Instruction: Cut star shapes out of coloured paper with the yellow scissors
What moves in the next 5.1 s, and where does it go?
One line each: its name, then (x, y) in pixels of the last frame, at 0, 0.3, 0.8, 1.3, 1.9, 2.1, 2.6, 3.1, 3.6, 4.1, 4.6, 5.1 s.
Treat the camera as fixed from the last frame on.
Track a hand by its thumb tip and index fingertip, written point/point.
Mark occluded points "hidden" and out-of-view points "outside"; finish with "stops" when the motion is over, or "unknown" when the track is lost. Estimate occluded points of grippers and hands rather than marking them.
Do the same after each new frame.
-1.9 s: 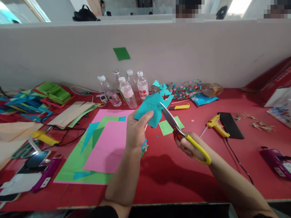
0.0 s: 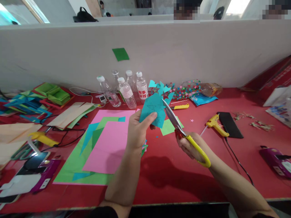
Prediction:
yellow-handled scissors: (184, 133) (182, 133) (178, 135) (177, 138) (179, 138) (179, 137) stops
turquoise paper with drawn stars: (155, 108) (154, 105) (145, 100) (143, 104) (145, 104) (145, 104) (145, 103) (148, 101) (149, 102) (149, 102) (149, 102) (150, 104)
left hand: (155, 112)/(153, 119) (151, 107)/(154, 109) (146, 105)/(145, 106) (149, 109)/(149, 112) (151, 111)/(152, 113) (151, 111)/(151, 113) (150, 111)/(151, 115) stops
right hand: (176, 138)/(186, 146) (174, 137)/(181, 146) (170, 140)/(180, 146) (172, 144)/(179, 150) (175, 145)/(179, 149) (174, 143)/(180, 149) (173, 142)/(182, 147) (175, 146)/(182, 149) (175, 144)/(180, 150) (173, 143)/(181, 147) (173, 144)/(183, 147) (177, 143)/(180, 150)

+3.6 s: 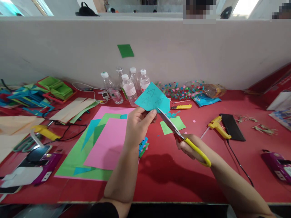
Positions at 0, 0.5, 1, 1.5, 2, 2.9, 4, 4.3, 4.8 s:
turquoise paper with drawn stars: (154, 100) (154, 100) (154, 100) (155, 102) (156, 103) (156, 103) (157, 98) (159, 100) (162, 102)

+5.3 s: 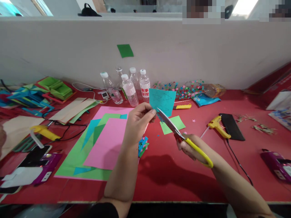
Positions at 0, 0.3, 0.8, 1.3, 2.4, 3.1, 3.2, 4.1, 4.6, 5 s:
right hand: (179, 142)/(182, 150) (178, 142)/(183, 150) (179, 143)/(183, 151) (177, 144)/(185, 150) (177, 144)/(185, 148) (178, 142)/(180, 149) (177, 141)/(179, 149) (173, 139)/(179, 150) stops

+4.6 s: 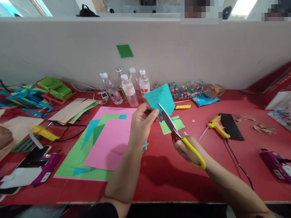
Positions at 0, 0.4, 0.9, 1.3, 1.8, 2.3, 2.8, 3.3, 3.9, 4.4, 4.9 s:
turquoise paper with drawn stars: (161, 101) (161, 101) (163, 102) (164, 103) (162, 104) (160, 109) (160, 112) stops
left hand: (158, 109)/(156, 114) (157, 110)/(155, 115) (153, 108)/(154, 111) (151, 105)/(151, 107) (153, 105)/(152, 107) (150, 107)/(150, 110) (152, 109)/(152, 114) (154, 110)/(153, 115) stops

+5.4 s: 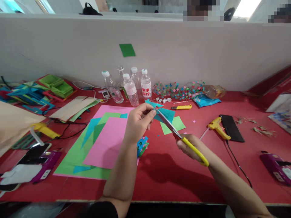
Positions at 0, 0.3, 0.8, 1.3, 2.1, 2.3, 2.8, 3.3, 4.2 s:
yellow-handled scissors: (181, 137) (182, 137) (182, 136) (183, 136) (184, 137) (183, 137) (182, 137) (181, 137) (196, 125)
turquoise paper with drawn stars: (163, 113) (163, 113) (164, 112) (165, 114) (167, 115) (167, 115) (168, 112) (173, 106) (174, 111)
left hand: (155, 111)/(154, 116) (155, 111)/(154, 116) (156, 110)/(155, 115) (156, 111)/(155, 114) (156, 114)/(156, 118) (156, 114)/(156, 118) (157, 112)/(156, 116) (161, 110)/(160, 116) (165, 112)/(162, 116)
right hand: (174, 142)/(183, 147) (174, 142)/(183, 147) (176, 142)/(183, 147) (177, 142)/(184, 148) (179, 144)/(186, 149) (176, 143)/(185, 148) (177, 143)/(183, 149) (178, 141)/(180, 151) (183, 129)/(190, 140)

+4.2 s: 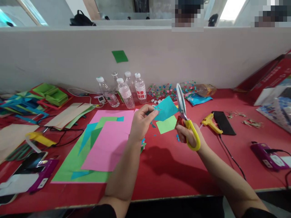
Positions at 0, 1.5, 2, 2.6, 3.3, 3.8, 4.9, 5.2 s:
yellow-handled scissors: (186, 121) (196, 123) (188, 126) (192, 129) (196, 128) (191, 133) (189, 138) (189, 138)
turquoise paper with drawn stars: (165, 110) (176, 125) (172, 128) (176, 132) (177, 131) (167, 126) (165, 123) (165, 123)
left hand: (157, 111)/(155, 115) (168, 131)/(168, 133) (171, 133)/(168, 131) (176, 137)/(176, 138) (183, 133)/(181, 133) (175, 128)/(174, 130) (173, 125)/(174, 131) (173, 126)/(174, 132)
right hand: (175, 125)/(183, 135) (186, 125)/(192, 128) (180, 129)/(186, 135) (183, 135)/(191, 144) (184, 132)/(190, 141) (185, 138)/(189, 137) (184, 143)/(189, 148) (184, 143)/(190, 148)

